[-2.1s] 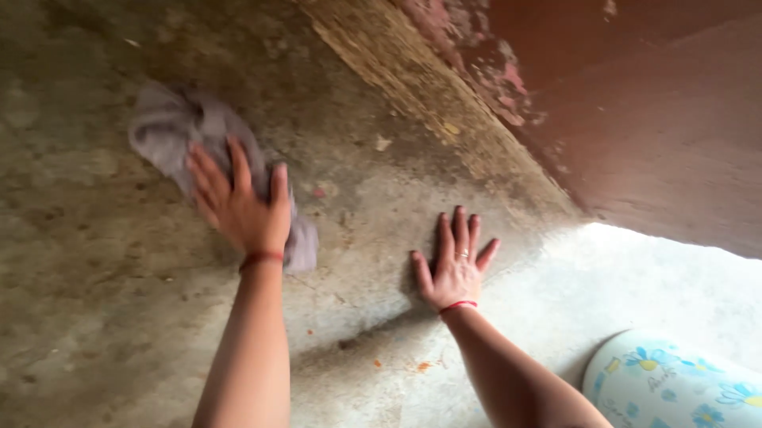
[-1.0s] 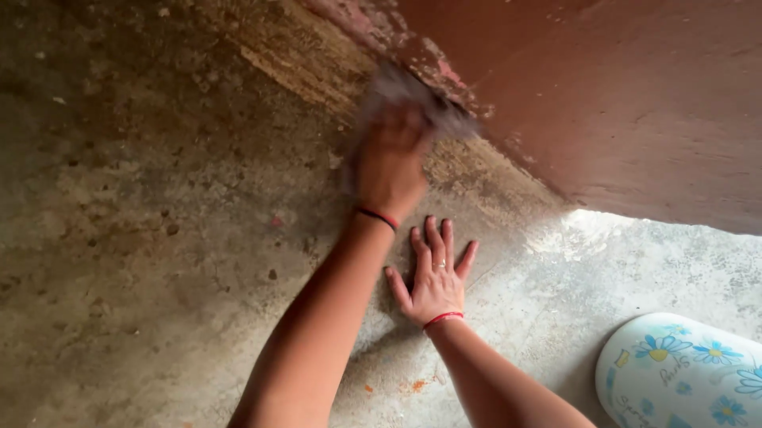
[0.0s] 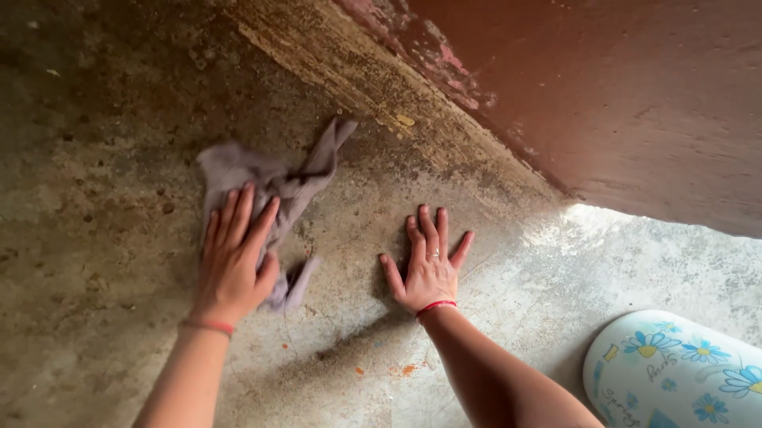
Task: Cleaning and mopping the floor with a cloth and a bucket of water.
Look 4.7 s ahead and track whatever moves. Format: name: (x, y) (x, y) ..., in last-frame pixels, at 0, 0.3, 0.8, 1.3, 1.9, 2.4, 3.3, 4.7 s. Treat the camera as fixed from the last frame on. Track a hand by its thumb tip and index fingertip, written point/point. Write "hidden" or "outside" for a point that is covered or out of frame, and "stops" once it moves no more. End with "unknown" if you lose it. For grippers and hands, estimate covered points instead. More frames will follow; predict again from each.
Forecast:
grey-purple cloth: (264, 196) (350, 137) (288, 187) (353, 154) (254, 348) (397, 245) (360, 327) outside
left hand: (275, 240)/(281, 193) (392, 201)/(391, 161) (305, 225)/(299, 188) (365, 205)/(361, 164) (283, 382)/(259, 352) (442, 272)/(426, 246) (413, 356)/(391, 331) outside
right hand: (384, 258)/(415, 217) (384, 256)/(417, 216) (384, 255)/(415, 216) (381, 258)/(414, 218) (414, 317)/(438, 276) (470, 342)/(486, 302) (473, 343)/(485, 303) outside

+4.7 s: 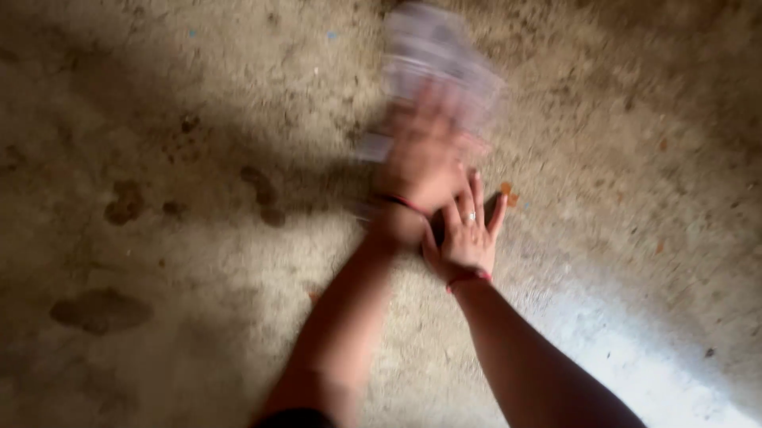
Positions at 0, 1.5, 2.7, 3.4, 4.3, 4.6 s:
grey-purple cloth: (432, 81) outside (153, 276) (302, 375) (435, 404) outside
left hand: (468, 136)/(469, 91) (300, 6)/outside (173, 309)/(157, 280) (318, 409)/(315, 383) outside/(460, 408) outside
right hand: (427, 226)/(452, 191) (429, 216)/(481, 171) outside/(376, 357) (330, 416)/(361, 341) outside outside

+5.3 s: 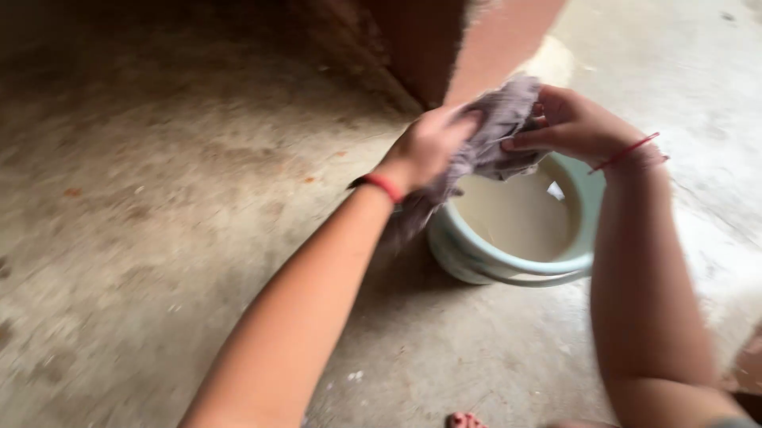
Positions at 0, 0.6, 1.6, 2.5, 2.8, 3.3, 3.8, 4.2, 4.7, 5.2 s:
grey-purple cloth: (486, 140) (506, 192) (500, 216) (507, 193) (500, 211) (505, 208) (552, 172) (541, 175) (540, 155) (535, 169)
left hand: (473, 120)/(501, 121) (474, 228)/(469, 218) (498, 226)/(490, 213) (490, 217)/(489, 203) (481, 217)/(489, 208) (490, 219)/(493, 205) (546, 220)/(529, 152) (506, 183)/(497, 158) (530, 150)/(538, 113) (534, 208)/(540, 114)
right hand: (513, 152)/(499, 103) (526, 238)/(492, 198) (500, 222)/(494, 218) (512, 235)/(507, 213) (513, 231)/(507, 225) (515, 221)/(504, 210) (573, 138)/(572, 125) (584, 156)/(590, 156) (514, 215)/(527, 140) (547, 188)/(551, 136)

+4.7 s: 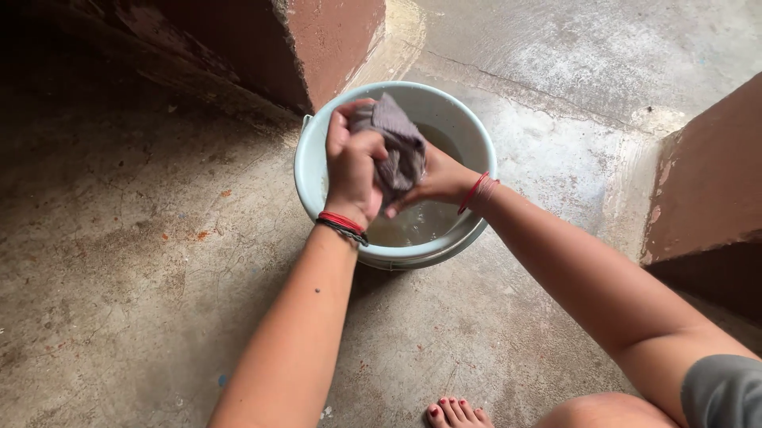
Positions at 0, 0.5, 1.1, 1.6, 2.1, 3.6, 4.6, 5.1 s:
grey-purple cloth: (392, 145) (397, 158) (392, 169) (372, 148) (395, 160) (393, 159) (406, 146) (402, 111)
left hand: (377, 146)/(369, 105) (412, 196)/(368, 108) (374, 135)/(367, 134) (297, 93)/(377, 70) (407, 144)/(389, 142) (410, 95)/(397, 99) (385, 130)/(374, 120) (419, 83)/(383, 47)
right hand: (393, 214)/(377, 132) (417, 172)/(396, 121) (377, 182)/(378, 189) (396, 170)/(355, 167) (377, 194)/(375, 181) (384, 168)/(387, 154) (419, 174)/(416, 171) (409, 160)/(432, 119)

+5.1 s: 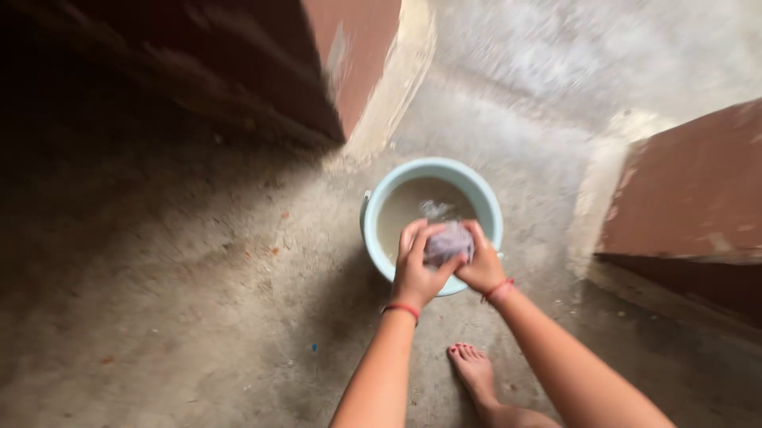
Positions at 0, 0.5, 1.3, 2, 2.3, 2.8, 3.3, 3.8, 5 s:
grey-purple cloth: (448, 244) (542, 209) outside outside outside outside outside outside (479, 279)
left hand: (464, 258)/(441, 227) outside unknown
right hand: (448, 257)/(461, 227) outside unknown

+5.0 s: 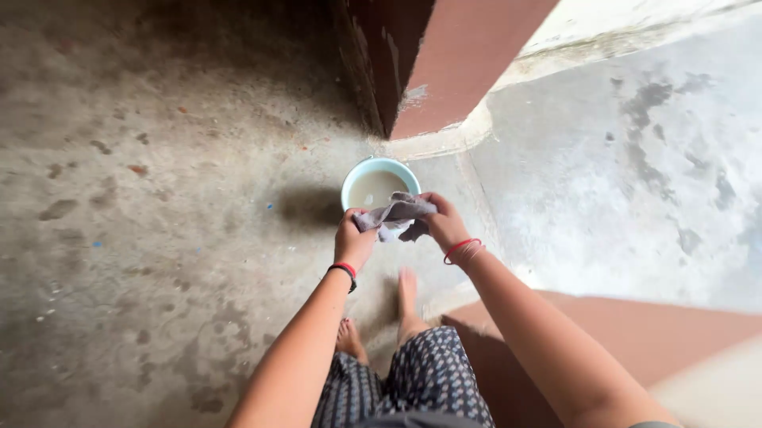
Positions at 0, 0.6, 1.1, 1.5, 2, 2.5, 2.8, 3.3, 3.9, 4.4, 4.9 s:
grey-purple cloth: (396, 215) (382, 220) (382, 220) (382, 220) (382, 220) (382, 220) (382, 220) (382, 220) outside outside outside
light blue floral plastic bucket: (380, 194) (380, 194) (385, 208) (375, 216) (265, 344) outside outside outside outside stops
left hand: (375, 225)/(366, 215) (370, 207)/(359, 201) (353, 226)/(344, 225) (344, 246)/(335, 244) (257, 397)/(255, 399) outside outside outside outside outside outside
right hand: (418, 210)/(412, 200) (401, 193)/(400, 186) (414, 200)/(424, 191) (414, 204)/(416, 192) (291, 295)/(282, 282) outside outside outside outside outside outside

